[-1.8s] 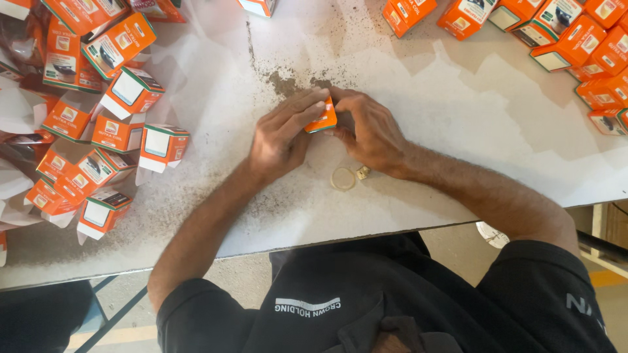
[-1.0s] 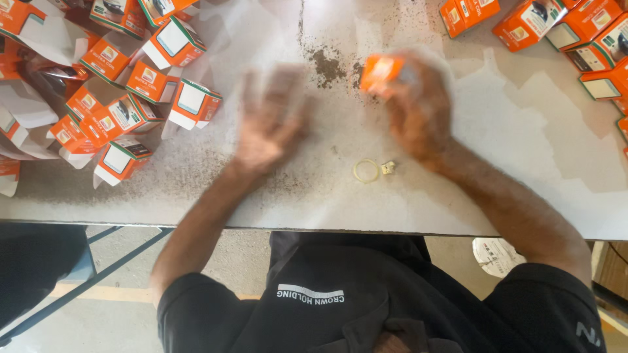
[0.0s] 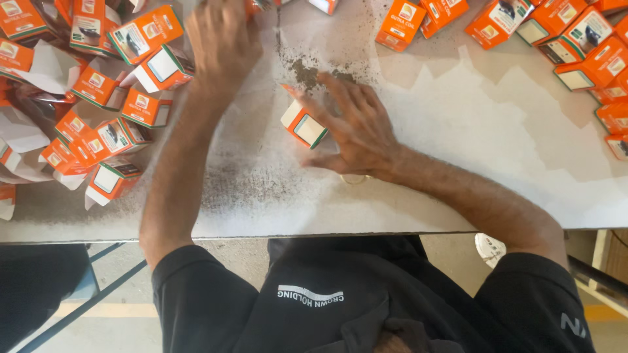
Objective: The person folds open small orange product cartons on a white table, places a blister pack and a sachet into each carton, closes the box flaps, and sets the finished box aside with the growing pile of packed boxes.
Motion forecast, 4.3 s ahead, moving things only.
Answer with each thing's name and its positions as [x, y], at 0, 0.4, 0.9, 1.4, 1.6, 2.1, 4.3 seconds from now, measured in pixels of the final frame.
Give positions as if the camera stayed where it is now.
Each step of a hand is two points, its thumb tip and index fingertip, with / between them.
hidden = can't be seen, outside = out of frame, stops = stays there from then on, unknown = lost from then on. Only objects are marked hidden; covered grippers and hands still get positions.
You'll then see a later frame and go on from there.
small orange carton: [306, 123] [330, 105] [330, 109] [329, 107] [330, 104] [334, 108] [422, 22]
orange and green sachet: hidden [271, 103] [330, 114] [324, 108] [324, 108] hidden hidden
right hand: [308, 152]/[308, 93] [330, 130]/[337, 85] [332, 131]/[335, 88] [333, 130]/[342, 93] [337, 128]/[331, 97] [337, 127]/[348, 105] [342, 109]/[348, 65]

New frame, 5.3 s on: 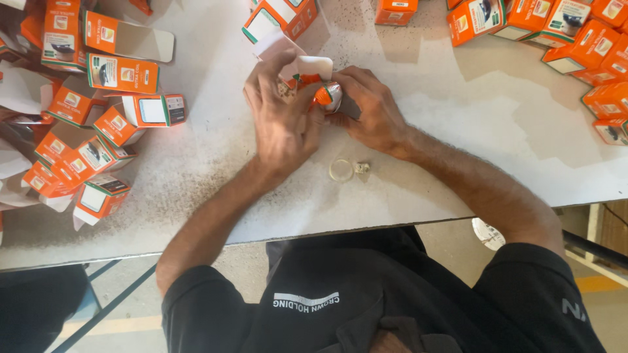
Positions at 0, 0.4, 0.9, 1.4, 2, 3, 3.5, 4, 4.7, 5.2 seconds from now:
small orange carton: [319, 88] [320, 96] [319, 95] [317, 90] [308, 88] [319, 94] hidden hidden [436, 28] [436, 28]
small orange carton: hidden hidden hidden [338, 23] [338, 23] [338, 23] [338, 23] [356, 22] [327, 97] [322, 96]
orange and green sachet: hidden hidden hidden hidden hidden hidden hidden hidden [316, 118] [317, 100]
left hand: [310, 107]/[313, 82] [329, 115]/[327, 99] [315, 91]/[302, 67] [328, 106]/[289, 62] [311, 100]/[311, 81] [329, 118]/[309, 110] [260, 67]/[262, 50] [184, 16]/outside [322, 127]/[316, 121] [313, 100]/[309, 95]
right hand: [324, 120]/[326, 77] [329, 118]/[323, 80] [326, 120]/[328, 76] [327, 115]/[343, 47] [327, 116]/[315, 82] [325, 114]/[335, 79] [369, 47]/[365, 3] [374, 44]/[353, 1] [317, 124]/[327, 65] [325, 124]/[325, 78]

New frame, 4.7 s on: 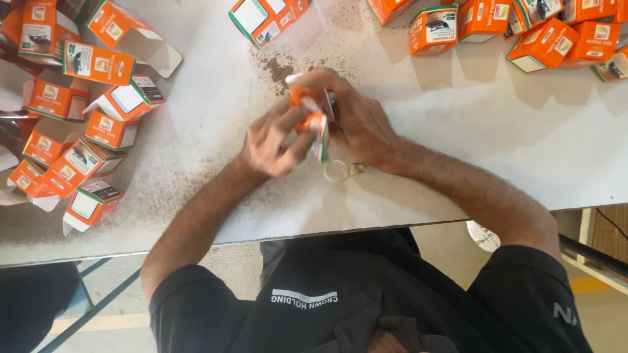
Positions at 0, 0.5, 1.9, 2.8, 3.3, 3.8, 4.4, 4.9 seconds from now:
small orange carton: [322, 100] [318, 99] [314, 101] [393, 1] stops
small orange carton: [267, 18] [267, 18] [267, 18] [271, 18] [333, 92] [323, 104] [325, 94] [313, 97]
orange and green sachet: [311, 120] [313, 100] hidden hidden hidden hidden hidden hidden
orange and green sachet: hidden hidden hidden hidden hidden hidden [322, 109] [315, 95]
left hand: [317, 128]/[311, 123] [308, 100]/[305, 95] [315, 115]/[311, 106] [277, 53]/[259, 6] [318, 33]/outside unknown
right hand: [313, 125]/[324, 65] [321, 124]/[321, 78] [319, 121]/[331, 89] [347, 82]/[384, 24] [322, 121]/[334, 55] [322, 127]/[314, 80] [327, 124]/[330, 84] [322, 124]/[322, 74]

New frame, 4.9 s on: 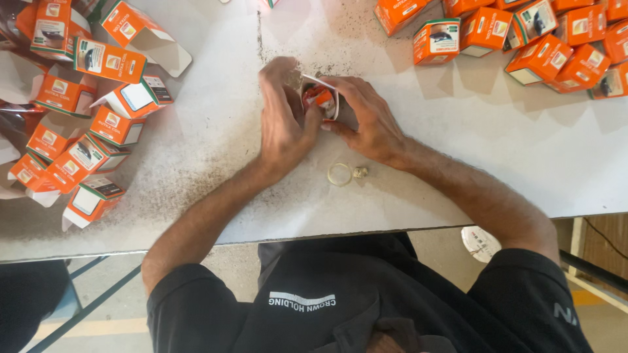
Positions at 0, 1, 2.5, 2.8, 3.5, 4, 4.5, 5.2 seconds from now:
small orange carton: [320, 101] [318, 109] [410, 9] stops
small orange carton: hidden hidden [322, 75] [322, 88] [318, 89] [313, 91] [313, 90] [321, 93]
orange and green sachet: hidden hidden hidden [244, 7] [319, 93] [312, 94] [311, 94] hidden
left hand: [306, 100]/[300, 75] [322, 124]/[319, 106] unknown
right hand: [325, 128]/[328, 79] [332, 120]/[340, 94] [329, 96]/[329, 52] [324, 109]/[326, 66] [330, 115]/[329, 78] [322, 118]/[331, 69] [328, 112]/[318, 80] [320, 114]/[336, 78]

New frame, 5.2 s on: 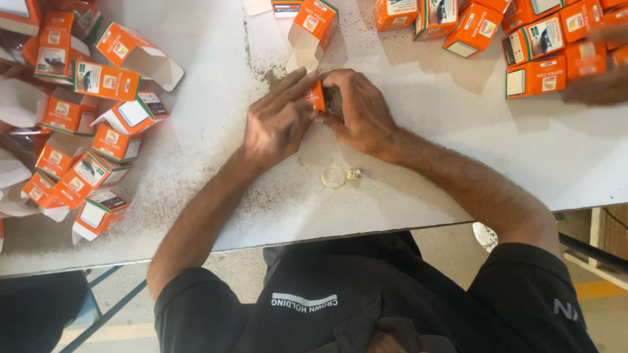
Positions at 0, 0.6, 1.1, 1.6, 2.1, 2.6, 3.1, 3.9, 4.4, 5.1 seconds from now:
small orange carton: [314, 96] [392, 12] stops
small orange carton: [313, 27] [319, 13] [335, 63] [311, 93] [318, 91] [311, 93] [309, 95] [313, 95] stops
orange and green sachet: hidden hidden hidden [228, 9] [321, 100] [311, 96] [306, 97] hidden hidden hidden
left hand: [322, 113]/[306, 104] [334, 54]/[301, 3] unknown
right hand: [315, 117]/[328, 80] [358, 62]/[394, 6] [332, 91]/[344, 37] [320, 115]/[325, 72] [320, 119]/[319, 80] [319, 120]/[320, 76] [326, 115]/[315, 86] [322, 114]/[331, 89] [324, 112]/[333, 88] [318, 119]/[323, 76]

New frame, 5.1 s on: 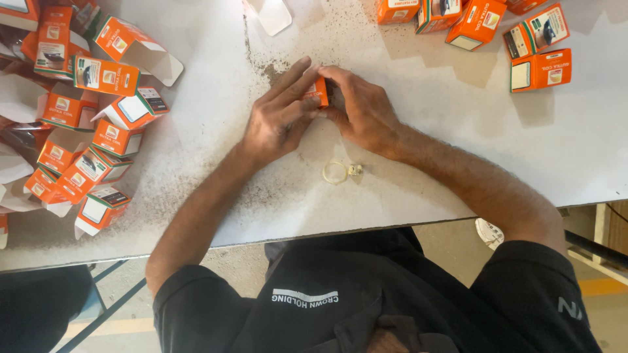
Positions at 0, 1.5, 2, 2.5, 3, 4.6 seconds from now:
small orange carton: [317, 91] [389, 6] [389, 6] [389, 6] [389, 6] hidden
small orange carton: [269, 11] [316, 90] [318, 90] [305, 94] [308, 95] [385, 4]
orange and green sachet: hidden [233, 23] [313, 98] [305, 96] [303, 98] hidden
left hand: [320, 109]/[315, 103] [242, 33]/[222, 2] [323, 106]/[312, 93] [309, 93]/[300, 72] [282, 103]/[306, 87] [310, 39]/[295, 5]
right hand: [319, 113]/[323, 69] [317, 117]/[321, 72] [319, 125]/[316, 85] [316, 124]/[318, 77] [316, 120]/[313, 93] [342, 79]/[371, 23]

